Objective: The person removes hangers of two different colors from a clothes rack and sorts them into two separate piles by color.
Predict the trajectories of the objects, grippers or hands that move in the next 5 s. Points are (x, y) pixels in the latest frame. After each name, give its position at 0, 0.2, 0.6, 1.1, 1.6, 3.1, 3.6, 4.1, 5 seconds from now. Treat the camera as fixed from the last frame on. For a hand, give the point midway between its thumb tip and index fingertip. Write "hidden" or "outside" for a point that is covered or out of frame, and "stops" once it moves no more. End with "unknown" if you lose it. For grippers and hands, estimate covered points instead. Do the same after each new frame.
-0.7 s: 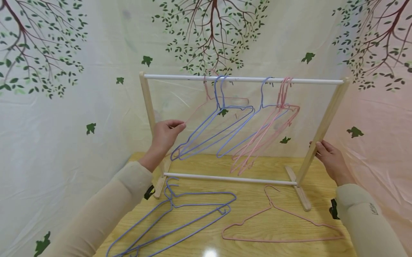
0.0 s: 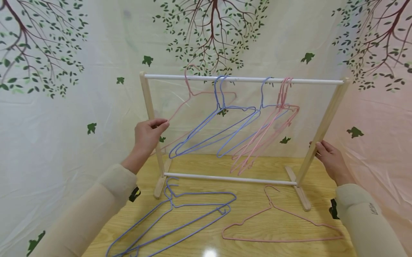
pink hanger: (189, 114) (184, 118) (175, 123) (167, 118) (162, 132) (176, 188) (194, 196) (227, 204) (269, 210)
left hand: (169, 122) (164, 125) (154, 131) (146, 129) (139, 142) (138, 196) (159, 200) (191, 203) (237, 207)

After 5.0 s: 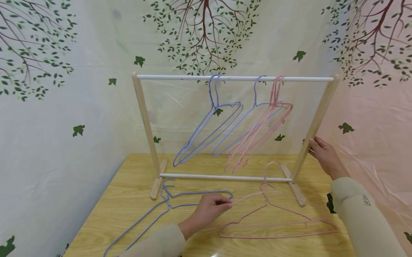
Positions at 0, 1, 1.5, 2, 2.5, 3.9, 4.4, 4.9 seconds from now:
pink hanger: (265, 208) (271, 214) (272, 221) stops
left hand: (233, 206) (247, 208) (243, 211) (240, 201) (227, 192) (178, 149) (196, 130) (197, 132)

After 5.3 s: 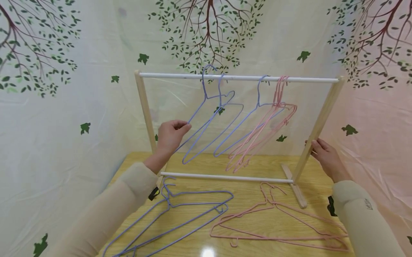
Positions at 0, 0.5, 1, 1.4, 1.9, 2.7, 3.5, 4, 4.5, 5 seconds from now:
blue notched hanger: (201, 116) (182, 111) (162, 121) (148, 138) (145, 162) (171, 213) stops
left hand: (191, 126) (167, 120) (141, 131) (124, 149) (121, 173) (145, 210) (148, 213) (151, 181) (173, 128) (203, 119)

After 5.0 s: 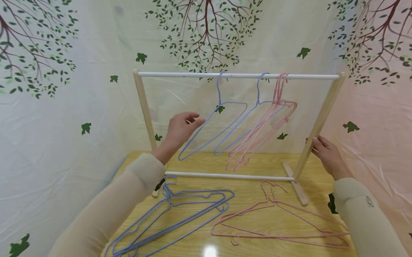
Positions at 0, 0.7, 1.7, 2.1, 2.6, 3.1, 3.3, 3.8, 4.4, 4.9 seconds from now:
light blue hanger: (215, 121) (213, 121) (195, 108) (183, 110) (165, 120) (154, 138) (151, 147) (157, 169) (165, 195) (165, 203)
left hand: (203, 118) (204, 123) (181, 113) (165, 114) (144, 124) (134, 143) (133, 152) (141, 172) (148, 195) (151, 202)
right hand: (312, 137) (312, 136) (311, 137) (311, 136) (313, 131) (314, 129) stops

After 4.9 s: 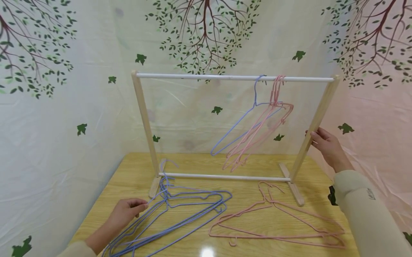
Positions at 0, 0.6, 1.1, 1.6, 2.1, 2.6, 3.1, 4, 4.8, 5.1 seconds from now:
light blue hanger: (165, 205) (168, 213) stops
light blue hanger: (248, 121) (248, 121) (248, 121) (248, 121) (248, 121) (248, 121) (248, 121) (241, 112) (212, 110) (198, 115)
left hand: (148, 205) (150, 208) (152, 201) (163, 172) (189, 137) (215, 122) (235, 126) (223, 118) (189, 119) (175, 123)

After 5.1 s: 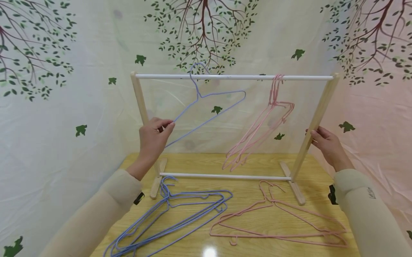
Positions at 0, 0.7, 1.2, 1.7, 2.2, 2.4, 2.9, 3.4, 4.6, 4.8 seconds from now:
light blue hanger: (198, 115) (175, 140) (169, 158) (166, 180) (169, 198) (169, 202) (169, 210) (169, 213) stops
left hand: (175, 123) (151, 148) (146, 166) (142, 189) (143, 205) (144, 208) (145, 209) (145, 206) (206, 137) (217, 130)

